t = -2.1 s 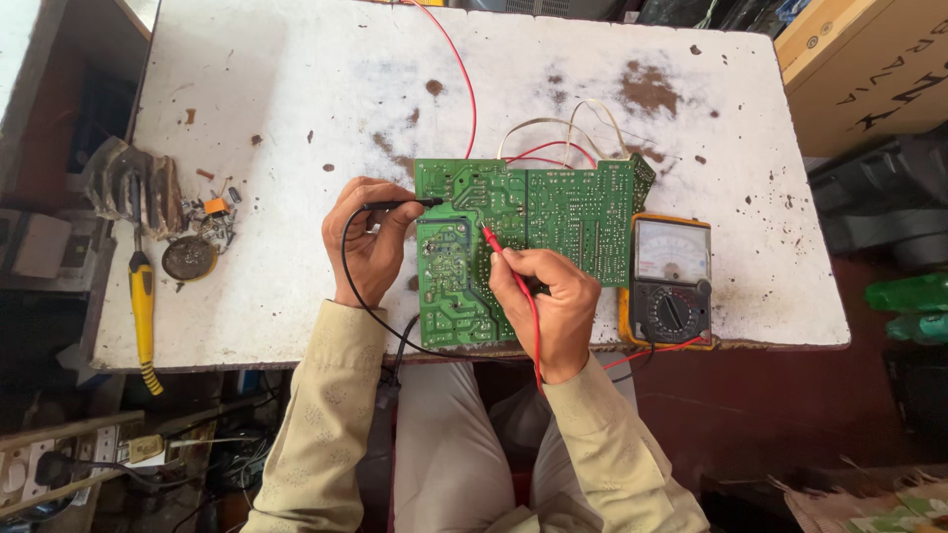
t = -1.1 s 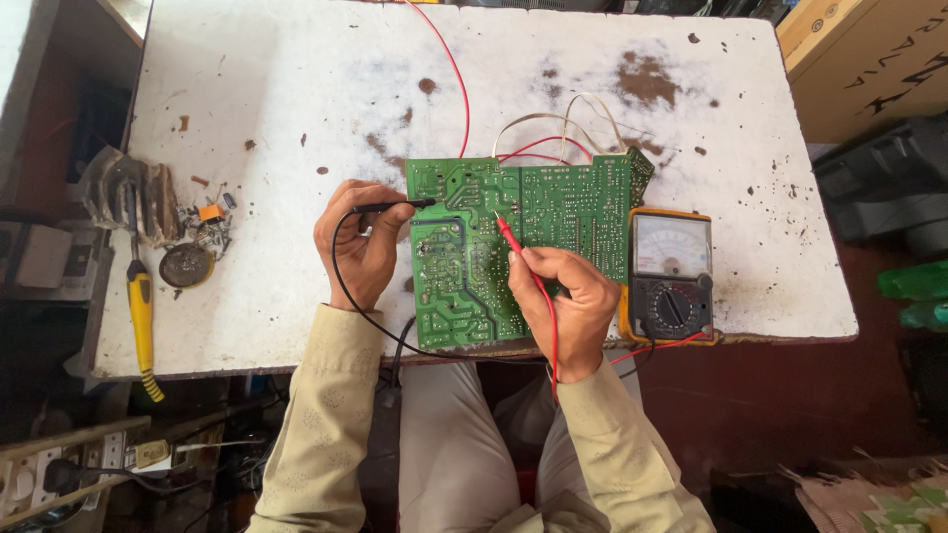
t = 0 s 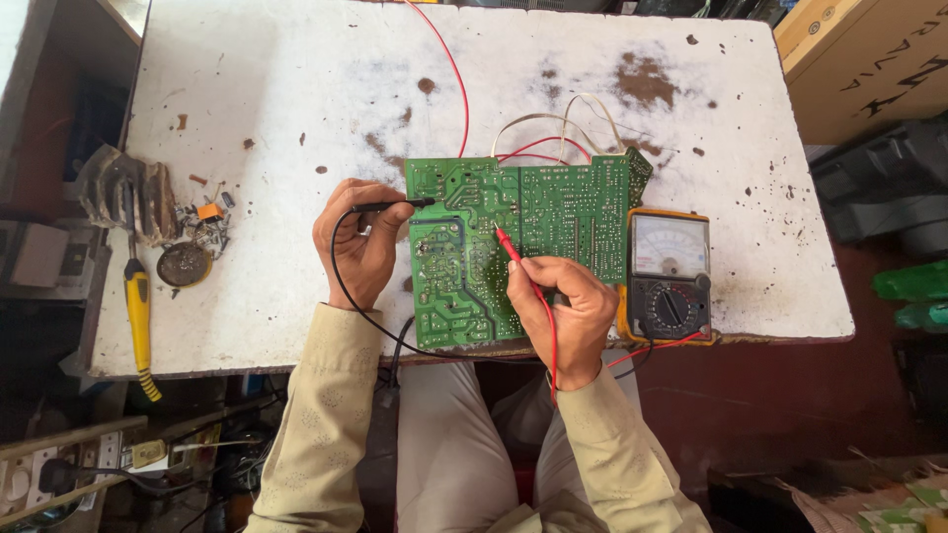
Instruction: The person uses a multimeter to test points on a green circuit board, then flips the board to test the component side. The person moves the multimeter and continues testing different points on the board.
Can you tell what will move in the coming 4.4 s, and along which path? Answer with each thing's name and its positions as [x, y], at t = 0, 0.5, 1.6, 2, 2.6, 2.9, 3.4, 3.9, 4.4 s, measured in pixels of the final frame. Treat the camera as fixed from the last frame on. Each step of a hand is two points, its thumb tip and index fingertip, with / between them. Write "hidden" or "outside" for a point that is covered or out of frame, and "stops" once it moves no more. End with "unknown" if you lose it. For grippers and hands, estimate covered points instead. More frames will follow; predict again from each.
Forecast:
red multimeter probe: [512, 255] [513, 256] [546, 247] [575, 250] [556, 246] [557, 246] [559, 239] stops
right hand: [515, 266]/[528, 270] [513, 266]/[527, 271] [546, 254]/[554, 260] [574, 260]/[582, 265] [555, 253]/[565, 261] [555, 252]/[563, 260] [557, 247]/[568, 253] stops

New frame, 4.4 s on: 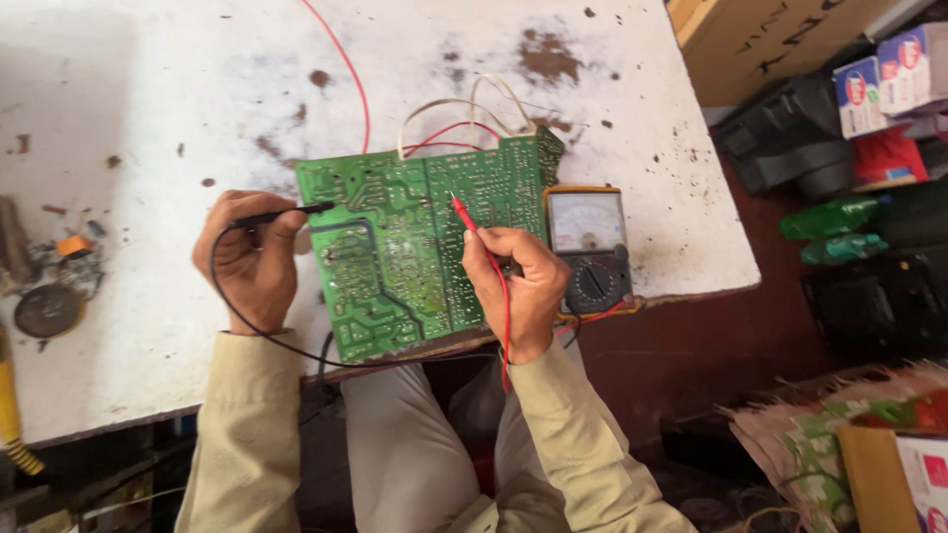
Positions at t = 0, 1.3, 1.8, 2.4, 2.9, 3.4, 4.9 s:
red multimeter probe: [471, 227] [556, 259] [470, 231] [469, 234] [468, 233] [474, 227] [468, 224]
right hand: [472, 238]/[483, 236] [558, 270]/[568, 258] [470, 239]/[480, 235] [467, 239]/[477, 236] [467, 241]/[477, 237] [472, 235]/[481, 230] [465, 232]/[474, 229]

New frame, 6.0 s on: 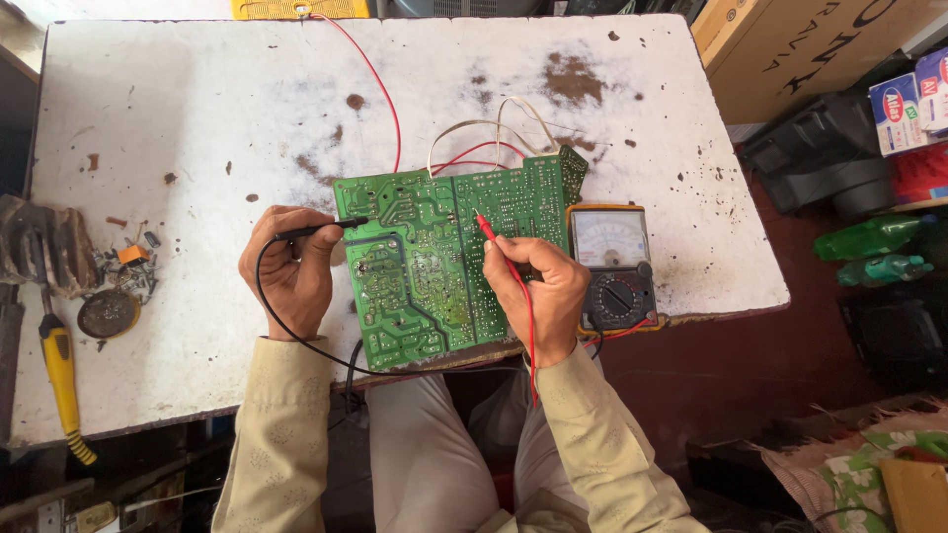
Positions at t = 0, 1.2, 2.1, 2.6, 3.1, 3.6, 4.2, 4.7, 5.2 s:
red multimeter probe: [493, 240] [497, 239] [462, 306] [457, 302] stops
right hand: [489, 245]/[498, 243] [496, 248]/[504, 242] [466, 314]/[477, 311] [461, 313]/[471, 310] stops

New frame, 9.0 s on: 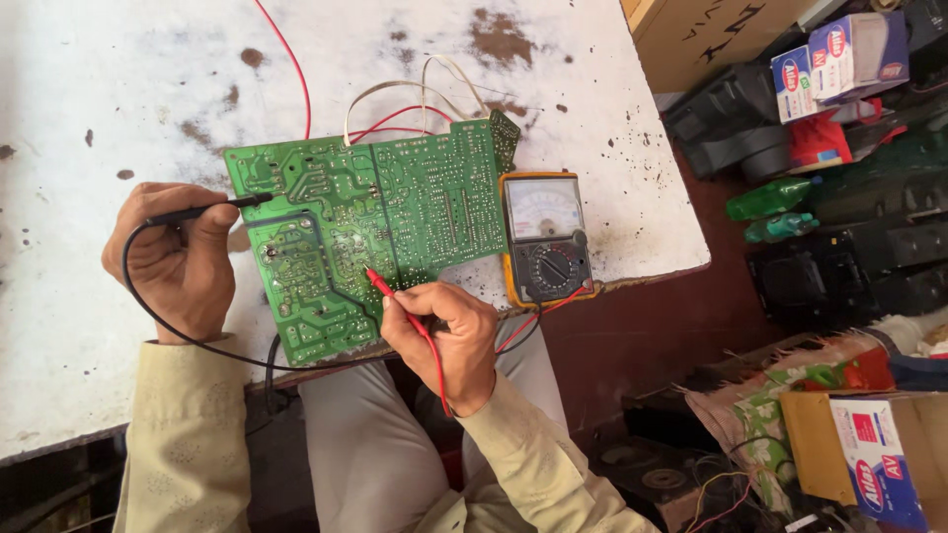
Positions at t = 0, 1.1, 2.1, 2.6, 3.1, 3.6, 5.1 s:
red multimeter probe: [387, 292] [386, 292] [442, 314] [467, 327] [413, 316] [388, 297] [384, 295]
right hand: [390, 301]/[405, 299] [389, 302]/[402, 300] [451, 330]/[453, 311] [469, 336]/[479, 322] [413, 328]/[428, 319] [389, 308]/[405, 305] [378, 304]/[397, 303]

